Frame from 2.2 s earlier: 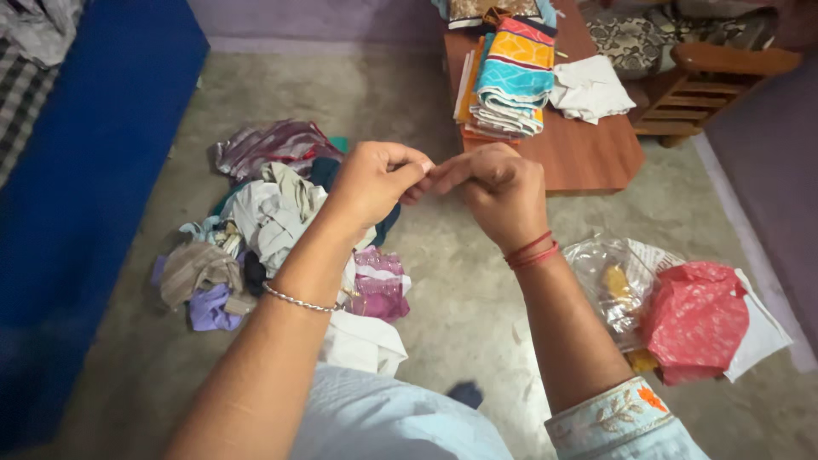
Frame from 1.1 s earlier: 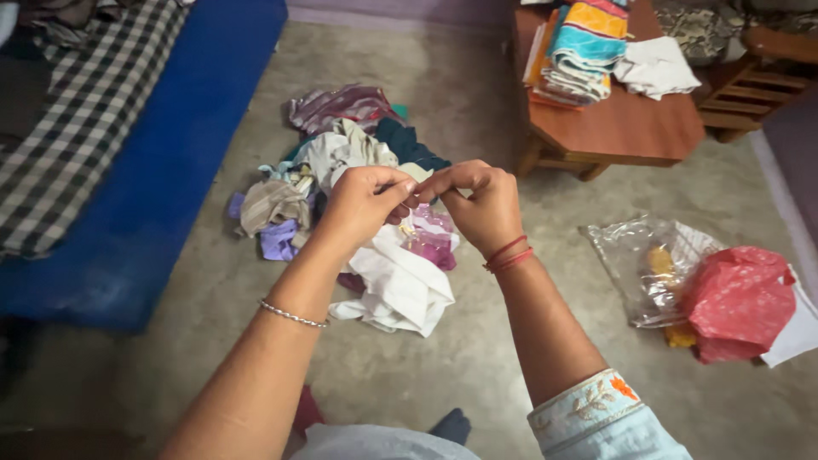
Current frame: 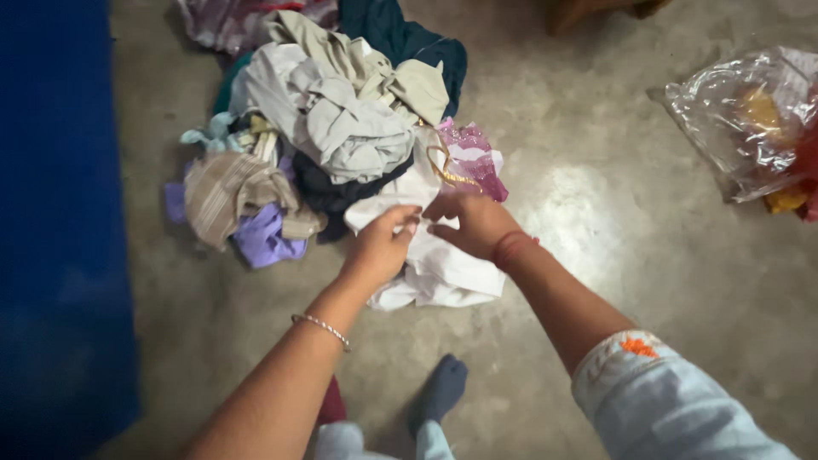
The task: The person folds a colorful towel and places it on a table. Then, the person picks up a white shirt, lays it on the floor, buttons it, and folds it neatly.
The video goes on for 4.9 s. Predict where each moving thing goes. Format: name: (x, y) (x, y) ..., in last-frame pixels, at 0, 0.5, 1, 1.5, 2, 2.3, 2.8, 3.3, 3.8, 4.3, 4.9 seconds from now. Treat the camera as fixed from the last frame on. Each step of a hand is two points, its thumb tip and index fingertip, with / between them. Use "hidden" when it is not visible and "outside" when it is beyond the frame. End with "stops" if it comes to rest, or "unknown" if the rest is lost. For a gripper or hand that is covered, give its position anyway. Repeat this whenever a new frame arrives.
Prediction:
white button-up shirt: (437, 262) (437, 262) (440, 252) (526, 264) hidden hidden hidden hidden hidden hidden hidden
left hand: (417, 226)/(418, 209) (411, 237)/(407, 223) (429, 226)/(445, 191) (507, 139)/(526, 114) unknown
right hand: (431, 230)/(428, 218) (431, 227)/(424, 212) (445, 216)/(450, 202) (634, 208)/(660, 149) unknown

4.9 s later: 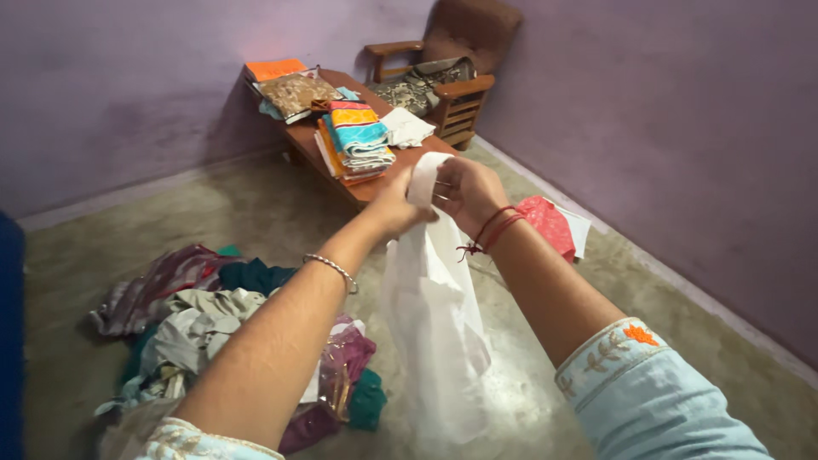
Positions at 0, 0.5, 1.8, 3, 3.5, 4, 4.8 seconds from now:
white button-up shirt: (435, 300) (450, 261) (546, 291) (498, 332) (478, 342) (473, 345) (472, 352)
left hand: (439, 216)/(435, 173) (462, 150)/(475, 132) (531, 242)/(517, 215) (507, 294)/(488, 270) (479, 328)/(475, 320) (453, 367)/(448, 359) (469, 385)/(457, 378)
right hand: (443, 169)/(436, 163) (497, 206)/(515, 194) (582, 248)/(584, 246) (508, 293)/(516, 285) (480, 324)/(480, 316) (484, 369)/(485, 368) (474, 389)/(472, 374)

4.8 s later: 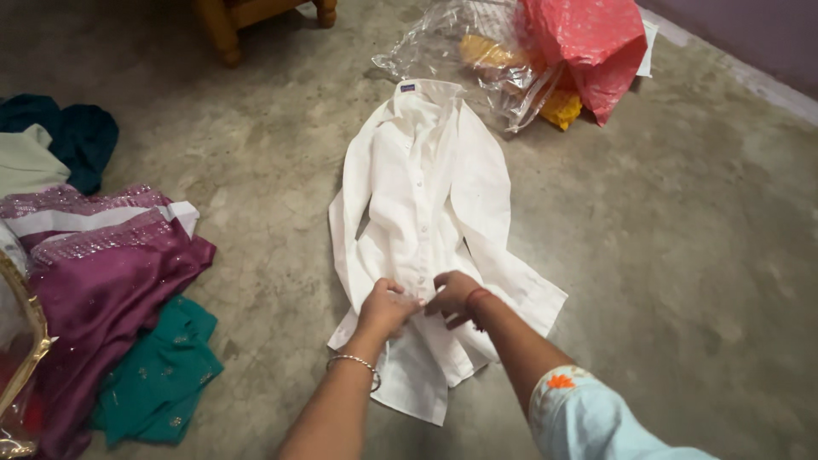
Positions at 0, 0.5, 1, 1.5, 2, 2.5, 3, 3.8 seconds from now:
white button-up shirt: (422, 243) (427, 230) (427, 227) (434, 234) stops
left hand: (420, 305)/(400, 294) (404, 246)/(391, 259) (441, 274)/(437, 247) (446, 280)/(439, 263) (442, 263)/(450, 251) (444, 275)/(435, 267) stops
right hand: (427, 313)/(432, 285) (444, 283)/(447, 281) (442, 261)/(453, 258) (452, 267)/(462, 260) (456, 265)/(468, 256) (454, 271)/(461, 267) stops

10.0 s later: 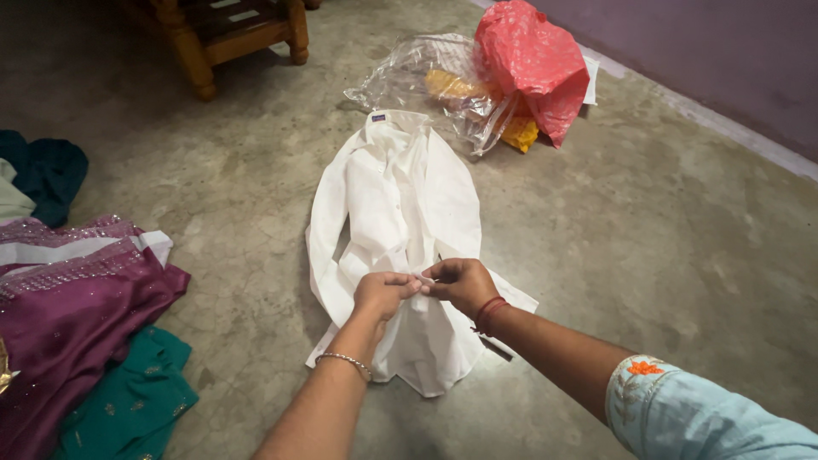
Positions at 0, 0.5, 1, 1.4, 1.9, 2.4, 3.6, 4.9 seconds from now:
left hand: (417, 286)/(414, 285) (420, 291)/(414, 286) (424, 273)/(417, 272) (426, 275)/(422, 271) (424, 272)/(425, 265) (441, 316)/(442, 308) (392, 253)/(379, 258) (421, 263)/(421, 256)
right hand: (423, 289)/(428, 280) (429, 286)/(431, 276) (429, 275)/(438, 274) (431, 279)/(439, 276) (429, 276)/(431, 276) (435, 275)/(438, 280) (445, 283)/(439, 271) (426, 260)/(437, 263)

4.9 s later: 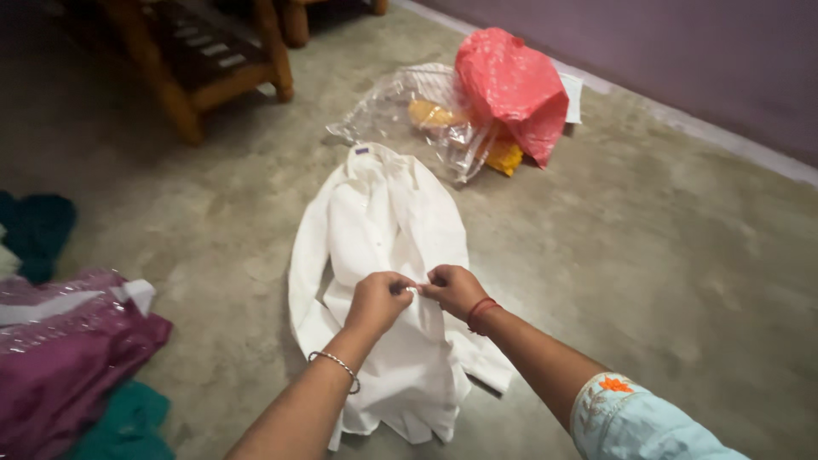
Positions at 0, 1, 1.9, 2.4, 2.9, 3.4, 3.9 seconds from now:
left hand: (412, 292)/(412, 285) (421, 297)/(418, 290) (425, 305)/(411, 297) (418, 292)/(409, 285) stops
right hand: (418, 287)/(429, 290) (427, 285)/(433, 285) (424, 299)/(428, 291) (421, 294)/(428, 288) (423, 297)/(430, 288) stops

